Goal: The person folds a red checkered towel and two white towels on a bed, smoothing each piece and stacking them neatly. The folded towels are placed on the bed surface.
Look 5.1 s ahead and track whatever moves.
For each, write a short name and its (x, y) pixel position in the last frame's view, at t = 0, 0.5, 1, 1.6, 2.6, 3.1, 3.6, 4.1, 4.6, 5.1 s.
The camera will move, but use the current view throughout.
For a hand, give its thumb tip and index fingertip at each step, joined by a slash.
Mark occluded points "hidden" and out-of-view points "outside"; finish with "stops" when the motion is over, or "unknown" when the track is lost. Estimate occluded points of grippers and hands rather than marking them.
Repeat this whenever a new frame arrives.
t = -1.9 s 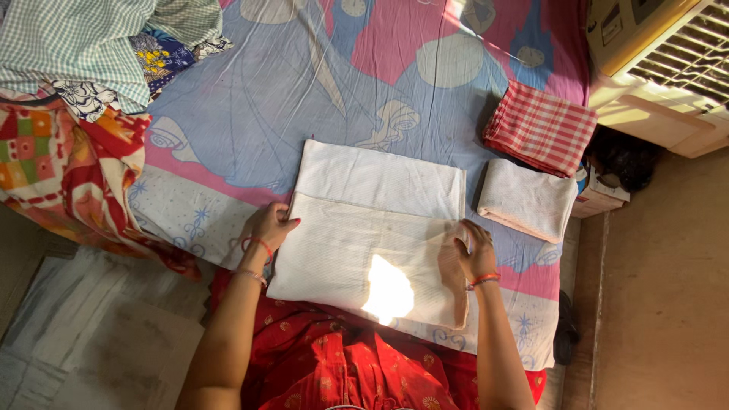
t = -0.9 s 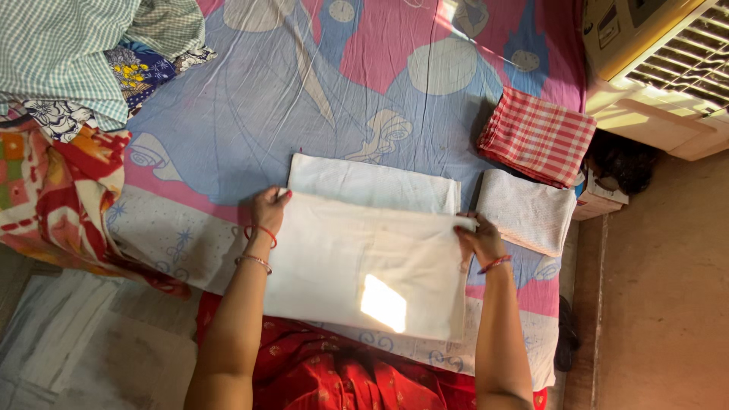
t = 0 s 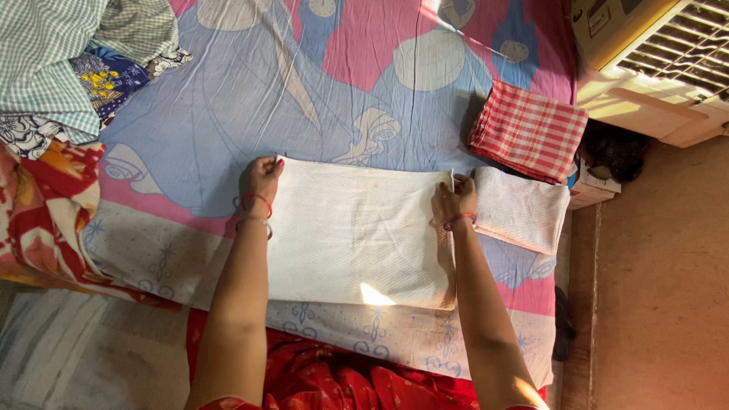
white towel: (362, 235) (354, 242) (355, 250) (353, 252) (353, 252) (353, 252) (353, 252) (354, 251) (352, 257) (356, 256)
left hand: (284, 164)/(277, 164) (258, 285)/(252, 267) (259, 295)/(242, 277) (351, 285)/(356, 256) (341, 210)/(332, 183) (340, 232)/(324, 207) (293, 268)/(276, 241) (270, 286)/(247, 273) (248, 293)/(237, 260) (263, 296)/(268, 288)
right hand: (442, 183)/(454, 176) (447, 290)/(458, 267) (447, 313)/(458, 298) (354, 281)/(365, 253) (390, 207)/(405, 185) (392, 237)/(410, 214) (420, 291)/(440, 267) (434, 303)/(455, 284) (468, 322)/(460, 302) (448, 317)/(440, 306)

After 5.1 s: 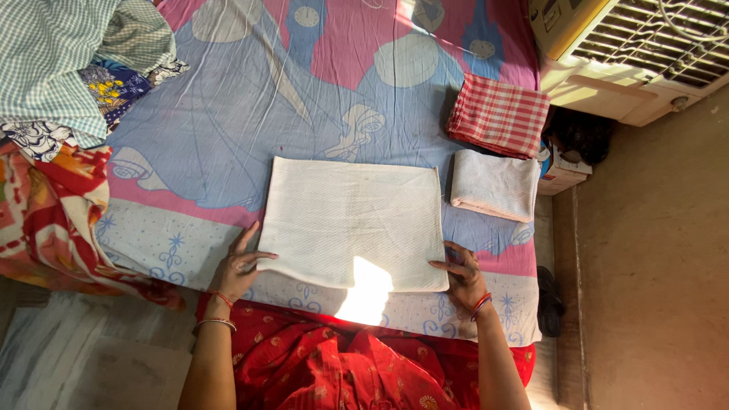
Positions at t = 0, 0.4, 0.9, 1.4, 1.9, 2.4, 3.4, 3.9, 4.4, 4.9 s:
white towel: (354, 227) (354, 235) (355, 210) (354, 209) (355, 219) stops
left hand: (271, 267)/(275, 258) (253, 265)/(263, 259) (285, 188)/(270, 186) (275, 231)/(252, 191) (266, 239)/(248, 212) (273, 237)/(252, 215) (270, 236)/(252, 219) (264, 238)/(242, 211) (352, 215)/(351, 195) (299, 210)/(282, 186)
right hand: (441, 276)/(432, 264) (460, 286)/(443, 275) (434, 199)/(434, 197) (437, 235)/(444, 217) (442, 249)/(449, 239) (438, 246)/(460, 236) (395, 219)/(416, 199) (396, 221)/(417, 201) (364, 211)/(385, 190) (416, 225)/(436, 204)

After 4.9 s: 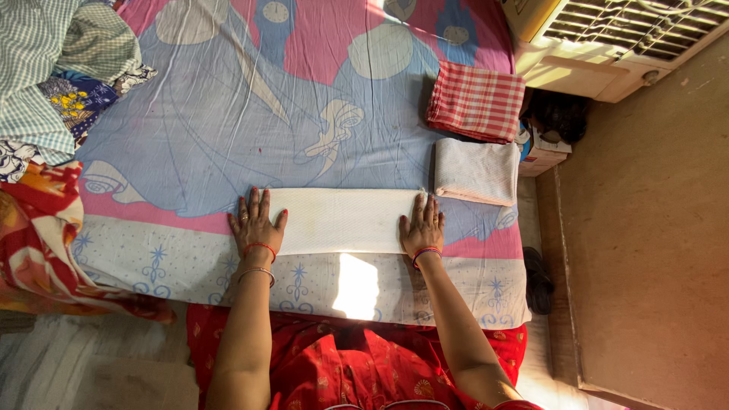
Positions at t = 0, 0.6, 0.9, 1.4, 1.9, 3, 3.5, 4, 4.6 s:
left hand: (285, 212)/(265, 190) (330, 213)/(316, 191) (280, 206)/(259, 188) (272, 191)/(269, 186) (250, 233)/(259, 232) (275, 214)/(256, 194) (273, 216)/(271, 201) stops
right hand: (404, 217)/(423, 195) (372, 215)/(384, 192) (407, 208)/(429, 191) (421, 193)/(422, 191) (447, 227)/(438, 210) (410, 209)/(430, 190) (394, 184)/(396, 181) (503, 202)/(506, 196) (375, 202)/(399, 184)

